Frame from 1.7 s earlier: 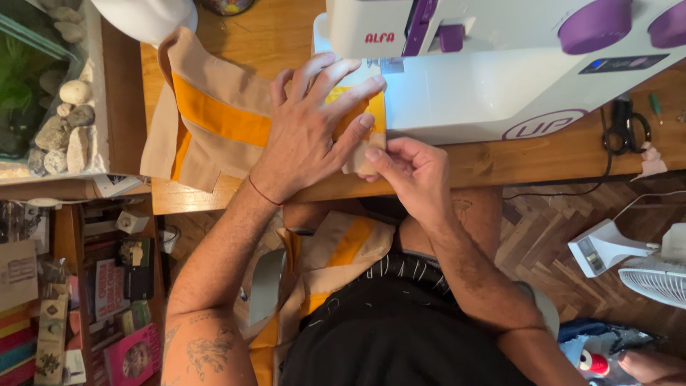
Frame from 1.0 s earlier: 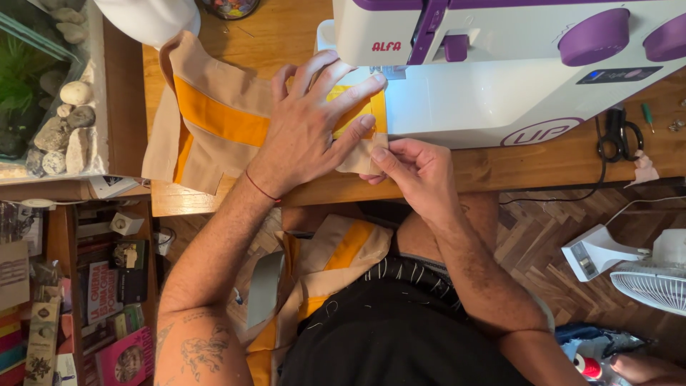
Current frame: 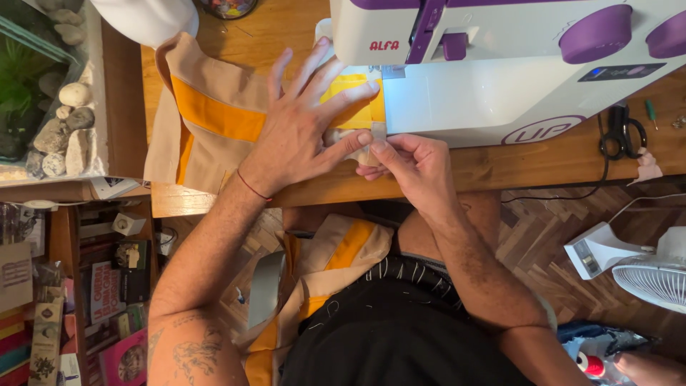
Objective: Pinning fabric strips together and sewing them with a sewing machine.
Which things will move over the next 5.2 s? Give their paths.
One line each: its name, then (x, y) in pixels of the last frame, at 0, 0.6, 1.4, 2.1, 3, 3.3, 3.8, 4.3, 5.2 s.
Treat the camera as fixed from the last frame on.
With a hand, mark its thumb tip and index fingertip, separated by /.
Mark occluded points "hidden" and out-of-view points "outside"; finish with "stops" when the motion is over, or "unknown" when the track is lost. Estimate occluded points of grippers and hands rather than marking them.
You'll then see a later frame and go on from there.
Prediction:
left hand: (370, 134)/(376, 91) (358, 93)/(353, 72) (357, 101)/(353, 82) (360, 79)/(347, 73) (362, 82)/(348, 75) (366, 82)/(349, 78) (360, 83)/(346, 85) (365, 98)/(373, 86) (353, 117)/(368, 84)
right hand: (373, 145)/(365, 148) (371, 143)/(367, 162) (369, 100)/(377, 94) (390, 83)/(389, 84) (394, 74)/(397, 79) (391, 76)/(397, 82) (391, 79)/(393, 80) (389, 83)/(390, 83) (372, 113)/(374, 105)

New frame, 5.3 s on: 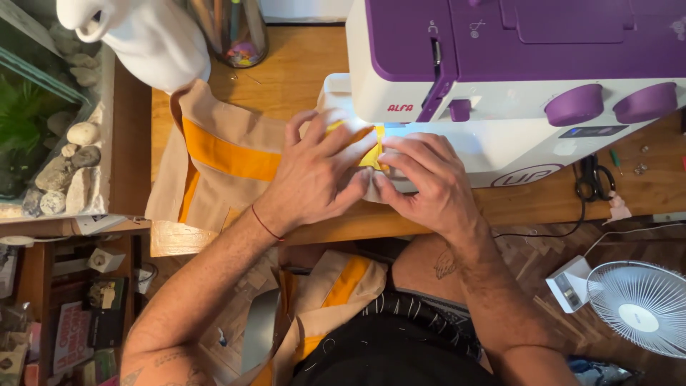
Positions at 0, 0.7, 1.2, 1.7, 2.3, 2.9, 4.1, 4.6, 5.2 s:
left hand: (364, 168)/(375, 137) (368, 177)/(374, 146) (367, 186)/(377, 160) (367, 199)/(381, 173) (364, 197)/(379, 175) (364, 204)/(365, 168) (375, 166)/(383, 154) (377, 169)/(381, 150) (377, 172)/(388, 158)
right hand: (380, 167)/(381, 159) (371, 195)/(382, 167) (379, 186)/(390, 150) (390, 172)/(383, 169) (390, 185)/(387, 188) (390, 186)/(383, 190) (383, 193)/(376, 191) (370, 203)/(384, 175) (381, 183)/(381, 178)

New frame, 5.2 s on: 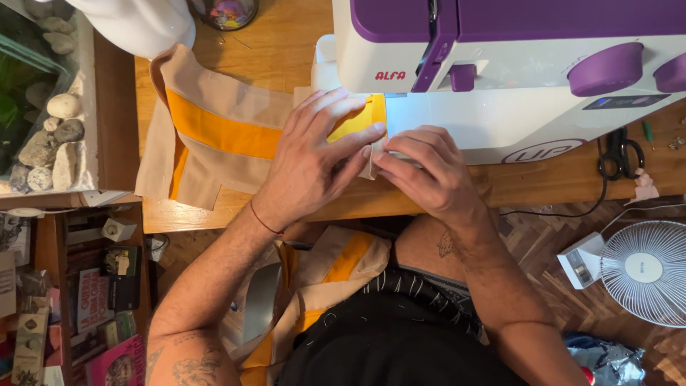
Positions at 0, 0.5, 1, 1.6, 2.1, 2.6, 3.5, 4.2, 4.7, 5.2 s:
left hand: (372, 149)/(384, 133) (371, 151)/(384, 134) (371, 154)/(381, 127) (368, 159)/(380, 128) (370, 164)/(379, 125) (371, 115)/(358, 103) (382, 103)/(344, 101) (378, 107)/(348, 84) (374, 100)/(361, 53) (376, 98)/(360, 55)
right hand: (375, 161)/(375, 156) (379, 165)/(379, 171) (387, 163)/(389, 170) (381, 159)/(383, 168) (381, 162)/(385, 172) (382, 161)/(385, 172) (382, 159)/(388, 173) (382, 157)/(387, 171) (383, 152)/(388, 170) (384, 150)/(389, 166)

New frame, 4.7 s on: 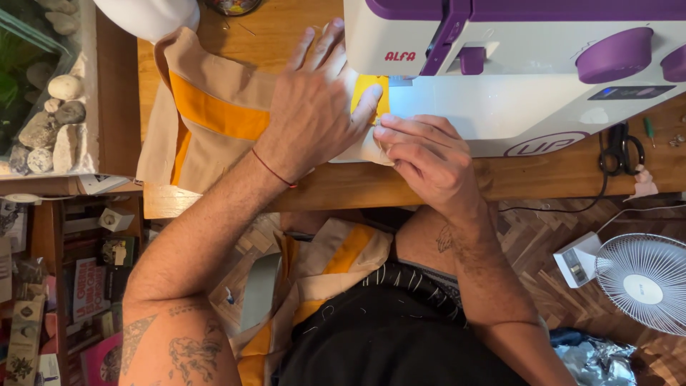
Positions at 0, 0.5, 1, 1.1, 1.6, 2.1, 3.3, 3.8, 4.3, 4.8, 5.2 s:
tan and orange striped fabric strip: (247, 122) (247, 122) (247, 122) (246, 122) (243, 121) (240, 121) (235, 115) (231, 112) (229, 110) (228, 109) (234, 111)
left hand: (378, 87)/(366, 39) (380, 85)/(365, 41) (380, 84)/(365, 35) (380, 83)/(364, 33) (381, 102)/(365, 41) (383, 106)/(367, 38) (386, 110)/(366, 32) (385, 104)/(371, 21) (383, 100)/(365, 24) (385, 93)/(364, 6) (379, 99)/(373, 41)
right hand: (385, 139)/(390, 157) (387, 137)/(391, 153) (384, 135)/(390, 152) (386, 134)/(390, 153) (386, 139)/(387, 148) (387, 146)/(391, 150) (387, 141)/(389, 140) (388, 142)/(389, 135) (381, 148)/(391, 133) (378, 149)/(388, 127) (376, 152)/(388, 123)

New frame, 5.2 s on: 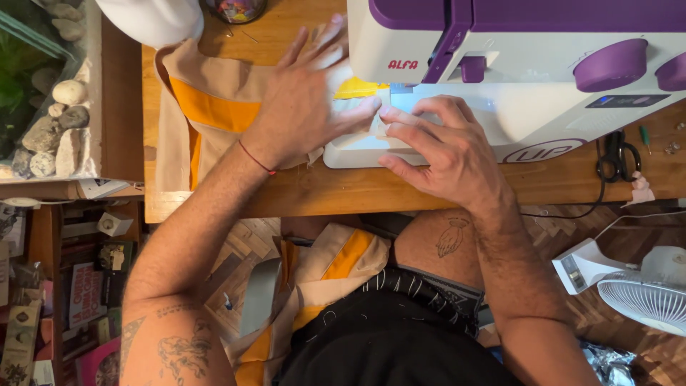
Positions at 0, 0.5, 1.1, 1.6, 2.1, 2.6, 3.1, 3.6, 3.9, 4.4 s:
tan and orange striped fabric strip: (238, 115) (237, 113) (232, 110) (229, 109) (221, 106) stops
left hand: (381, 104)/(375, 47) (379, 100)/(373, 46) (378, 94)/(373, 40) (375, 92)/(368, 42) (365, 106)/(367, 38) (367, 107)/(370, 34) (366, 107)/(365, 39) (367, 103)/(367, 35) (365, 103)/(366, 36) (371, 107)/(365, 42)
right hand: (378, 156)/(390, 128) (378, 156)/(388, 124) (378, 156)/(387, 115) (382, 157)/(388, 116) (390, 154)/(391, 112) (389, 161)/(383, 111) (390, 175)/(384, 112) (390, 151)/(385, 107) (390, 114)/(397, 95) (374, 108)/(375, 107)

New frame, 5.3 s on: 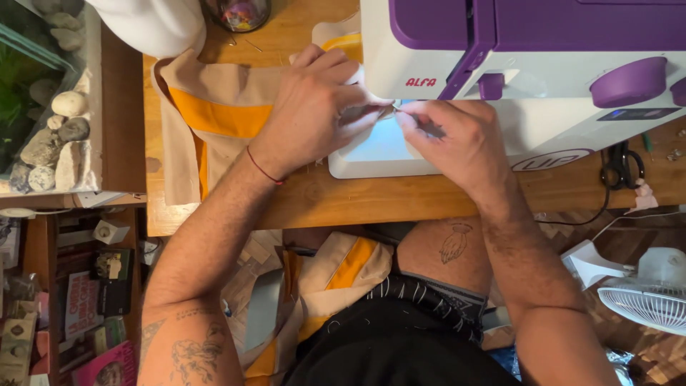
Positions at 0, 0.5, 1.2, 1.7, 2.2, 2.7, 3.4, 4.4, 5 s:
left hand: (389, 109)/(356, 113) (390, 111)/(377, 105) (383, 116)/(388, 113) (380, 126)/(397, 111) (373, 128)/(394, 115) (370, 124)/(391, 113) (370, 127)/(394, 104) (376, 129)/(368, 98) (376, 128)/(369, 91)
right hand: (407, 114)/(406, 115) (409, 118)/(408, 114) (418, 130)/(404, 121) (418, 123)/(403, 116) (420, 124)/(403, 116) (422, 126)/(403, 111) (424, 127)/(403, 104) (427, 126)/(423, 120) (486, 133)/(486, 86)

